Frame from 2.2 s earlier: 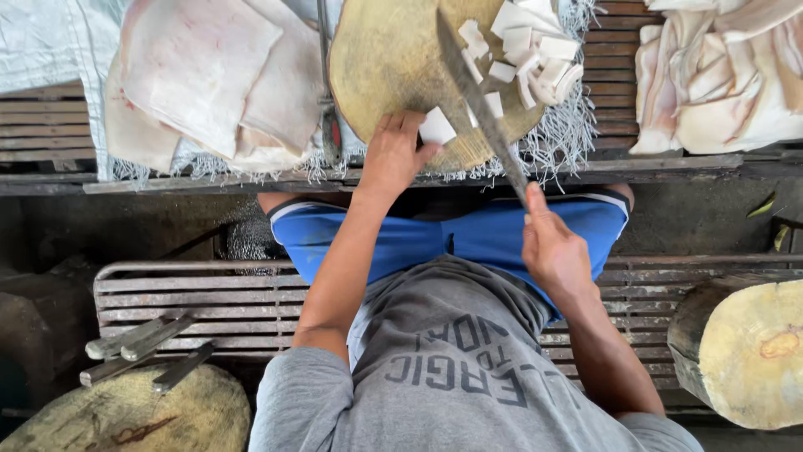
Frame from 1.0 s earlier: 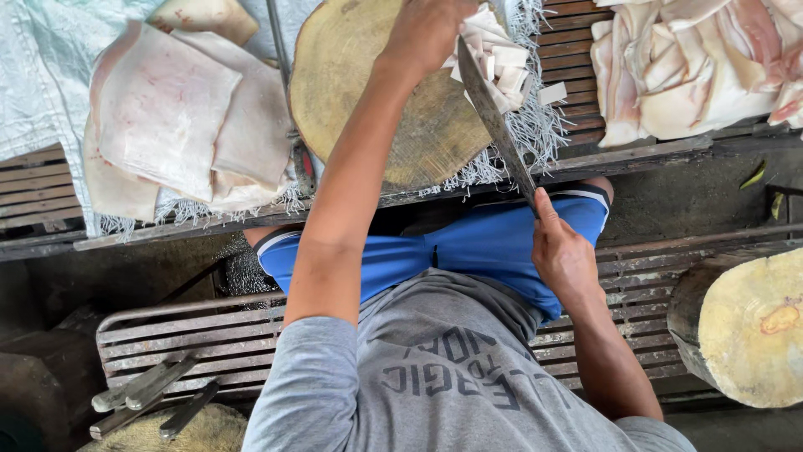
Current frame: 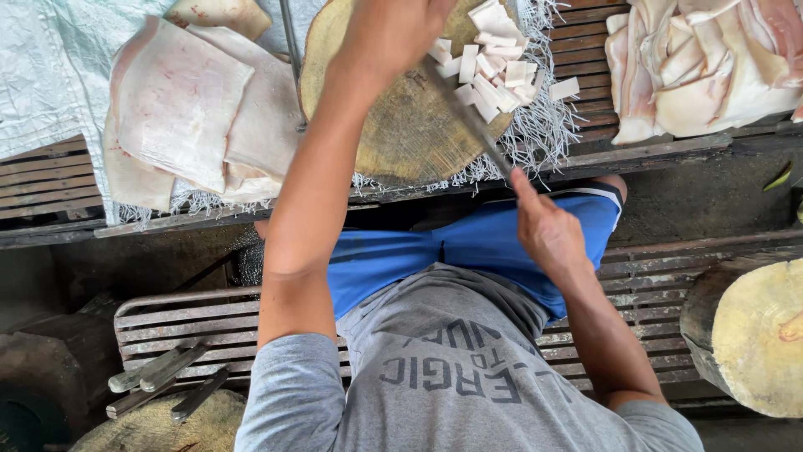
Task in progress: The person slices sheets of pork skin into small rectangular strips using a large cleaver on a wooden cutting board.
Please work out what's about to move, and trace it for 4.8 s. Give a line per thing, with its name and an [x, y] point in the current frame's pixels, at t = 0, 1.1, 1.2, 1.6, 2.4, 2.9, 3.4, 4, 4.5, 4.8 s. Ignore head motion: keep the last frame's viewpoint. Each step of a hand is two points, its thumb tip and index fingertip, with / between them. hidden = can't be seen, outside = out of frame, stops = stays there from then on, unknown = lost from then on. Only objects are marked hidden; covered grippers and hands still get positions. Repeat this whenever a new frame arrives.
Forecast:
large steel cleaver: [469, 121] [476, 101] [509, 103] [464, 116] [448, 118] [445, 122] [440, 151] [557, 90] [468, 115] [510, 63]
bunch of small white pork skin pieces: [494, 65] [494, 65] [494, 65] [494, 65] [494, 65] [494, 65] [494, 65] [494, 65] [505, 55] [537, 65]
right hand: [522, 203]/[518, 169] [526, 214]/[531, 176] [531, 213]/[546, 181] [517, 218]/[518, 183] [506, 221]/[506, 199] [495, 230]/[496, 197] [505, 239]/[499, 203] [558, 190]/[581, 154] [520, 201]/[522, 165] [537, 166]/[544, 127]

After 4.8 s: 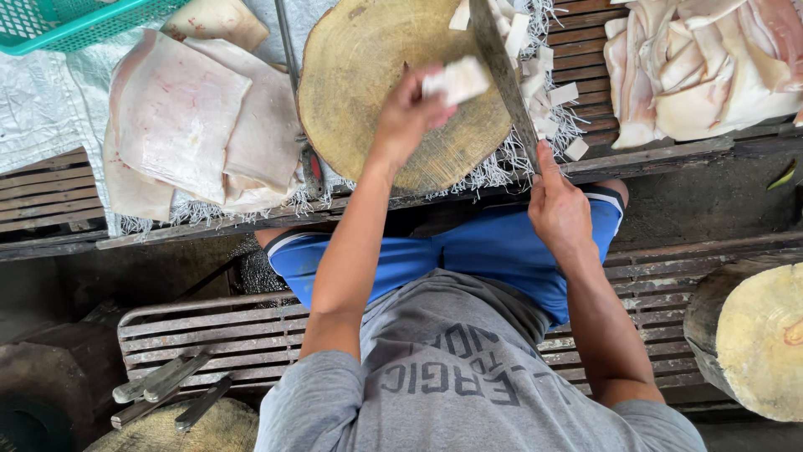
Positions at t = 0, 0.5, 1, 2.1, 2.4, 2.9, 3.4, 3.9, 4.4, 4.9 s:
large steel cleaver: [507, 82] [558, 99] [530, 108] [464, 130] [472, 113] [311, 131] [232, 161] [217, 140] [378, 97] [543, 97]
narrow white pork skin strip: [457, 82] [443, 129] [440, 132] [440, 145] hidden hidden hidden hidden hidden hidden
pale pink pork skin sheet: [178, 116] [178, 116] [178, 116] [178, 116] [178, 116] [178, 140] [185, 133] [169, 152] [152, 123] [426, 100]
bunch of small white pork skin pieces: [533, 85] [514, 86] [514, 86] [514, 86] [508, 91] [499, 69] stops
left hand: [442, 94]/[438, 65] [423, 140]/[421, 125] [423, 139]/[421, 126] [397, 136]/[393, 124] [370, 138]/[364, 126] [200, 160]/[160, 179] [182, 165]/[180, 165] [184, 165]/[163, 153] [125, 94]/[121, 86] [401, 131]/[394, 97]
right hand: [536, 182]/[542, 144] [541, 210]/[561, 179] [536, 214]/[554, 187] [517, 236]/[518, 200] [518, 210]/[518, 174] [382, 198]/[371, 159] [299, 199]/[283, 168] [282, 189]/[269, 152] [410, 173]/[414, 127] [536, 199]/[560, 149]

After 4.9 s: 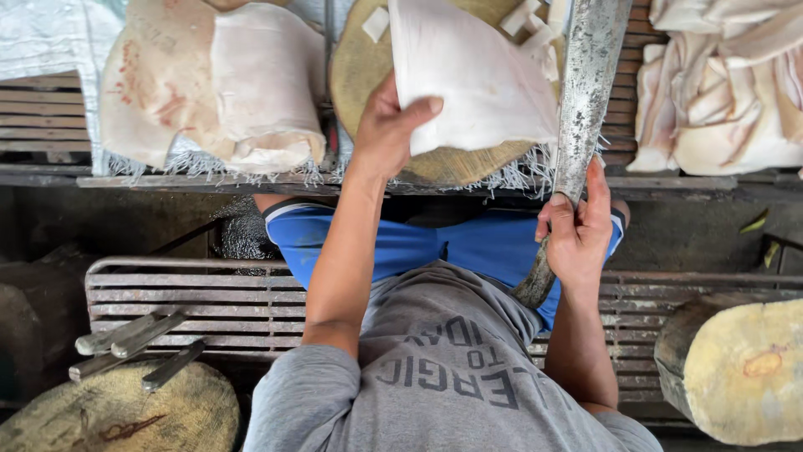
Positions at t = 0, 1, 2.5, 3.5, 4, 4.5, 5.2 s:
large steel cleaver: [583, 100] [485, 126] [495, 111] [513, 138] [519, 147] [505, 118] [512, 128]
pale pink pork skin sheet: [467, 82] [471, 112] [480, 96] [493, 95] [488, 83] [484, 84] [483, 90]
left hand: [436, 108]/[433, 72] [448, 153]/[431, 144] [459, 140]/[449, 117] [468, 133]/[446, 104] [473, 158]/[480, 124] [478, 144]/[479, 129] [445, 139]/[452, 126]
right hand: [555, 202]/[590, 156] [518, 232]/[526, 195] [519, 218]/[529, 178] [538, 243]/[547, 202] [547, 251]/[556, 210] [541, 239]/[550, 193] [544, 237]/[557, 201]

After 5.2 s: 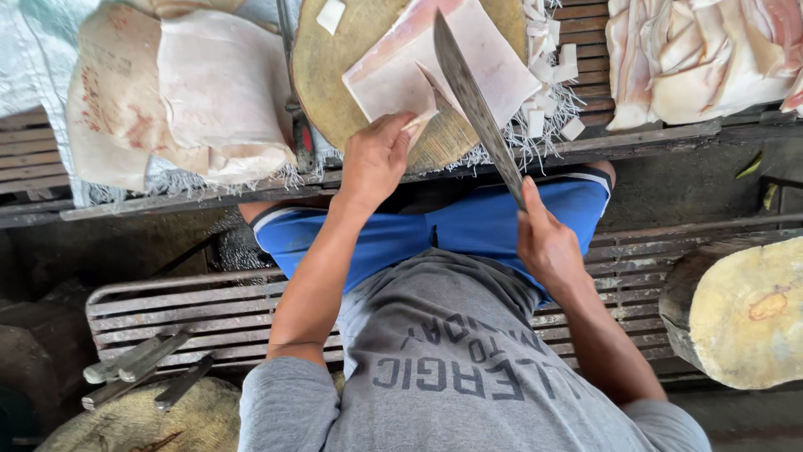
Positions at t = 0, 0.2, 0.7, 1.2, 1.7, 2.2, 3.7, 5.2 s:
large steel cleaver: [477, 110] [446, 91] [496, 78] [433, 95] [447, 110] [444, 82] [472, 74] [491, 73]
pale pink pork skin sheet: [439, 75] [433, 85] [419, 87] [401, 106] [426, 150] [371, 109] [377, 114] [437, 102]
left hand: [408, 130]/[413, 116] [406, 157]/[412, 141] [400, 155]/[399, 147] [392, 141]/[393, 135] [415, 109]/[387, 78] [349, 66]/[317, 47] [354, 104]/[288, 81] [400, 131]/[382, 113]
right hand: [523, 217]/[531, 179] [494, 196]/[499, 156] [523, 184]/[544, 151] [491, 198]/[489, 155] [497, 205]/[496, 158] [487, 175]/[495, 131] [490, 175]/[508, 131] [534, 185]/[543, 146]

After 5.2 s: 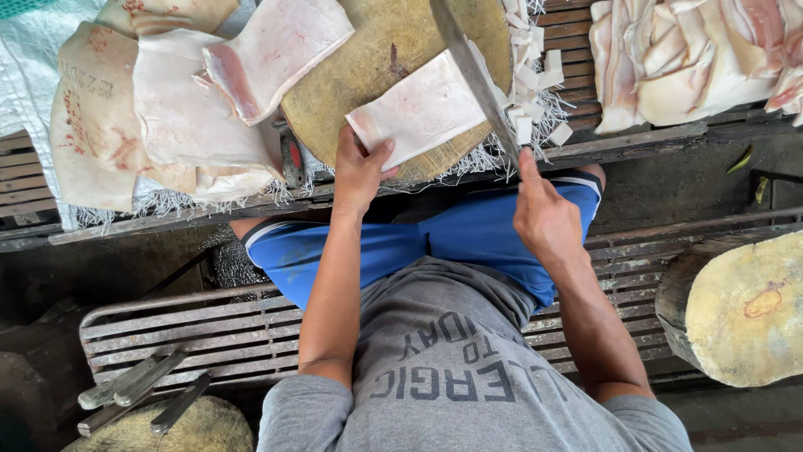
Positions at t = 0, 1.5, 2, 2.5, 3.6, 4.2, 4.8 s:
large steel cleaver: [476, 78] [474, 77] [473, 70] [484, 98] [498, 83] [476, 97] [462, 90]
pale pink pork skin sheet: [424, 108] [435, 116] [438, 108] [440, 113] [436, 110] [430, 122] [433, 118]
left hand: [388, 139]/[369, 122] [457, 92]/[445, 67] [459, 86]/[444, 68] [461, 127]/[434, 73] [463, 151]/[421, 76] [458, 147]/[408, 70] [432, 170]/[405, 107]
right hand: [525, 188]/[532, 149] [510, 177]/[516, 131] [515, 172]/[520, 126] [526, 197]/[534, 157] [541, 197]/[555, 157] [534, 193]/[532, 148] [514, 192]/[514, 149]

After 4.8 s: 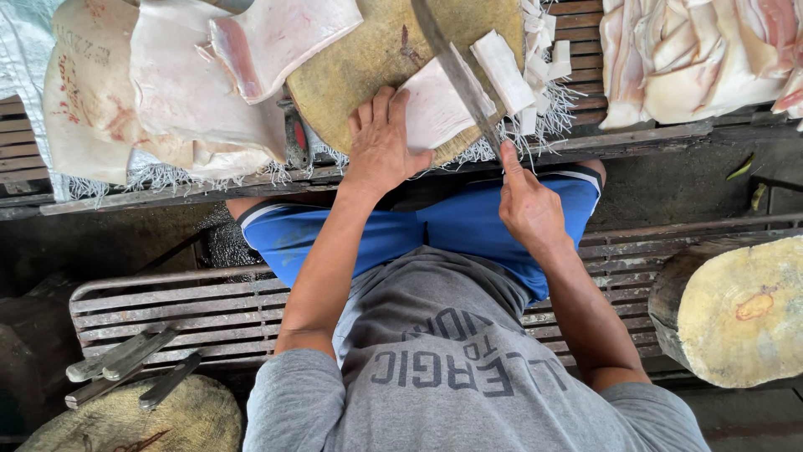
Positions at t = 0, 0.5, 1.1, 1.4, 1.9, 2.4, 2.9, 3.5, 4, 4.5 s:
large steel cleaver: [459, 78] [459, 79] [442, 61] [461, 86] [434, 78] [522, 78] [473, 98] [421, 93] [423, 99] [416, 88]
pale pink pork skin sheet: [429, 105] [440, 97] [419, 94] [431, 118] [417, 132] [419, 130] [410, 115] [407, 110] [405, 124] [393, 123]
rectangular pork skin strip: hidden hidden [457, 83] [457, 83] [457, 83] [457, 83] [476, 78] [462, 72] stops
left hand: [427, 159]/[402, 93] [432, 153]/[404, 89] [431, 85]/[427, 61] [438, 101]/[441, 93] [406, 117]/[408, 106] [404, 116]/[408, 108] [398, 101]/[392, 89] [382, 111]/[366, 95] [387, 111]/[372, 93] [389, 114]/[370, 106]
right hand: [509, 183]/[511, 139] [526, 187]/[538, 145] [488, 159]/[489, 109] [506, 187]/[507, 138] [493, 177]/[494, 135] [532, 184]/[554, 146] [520, 201]/[526, 163] [487, 192]/[481, 151] [491, 198]/[485, 161] [487, 183]/[479, 137]

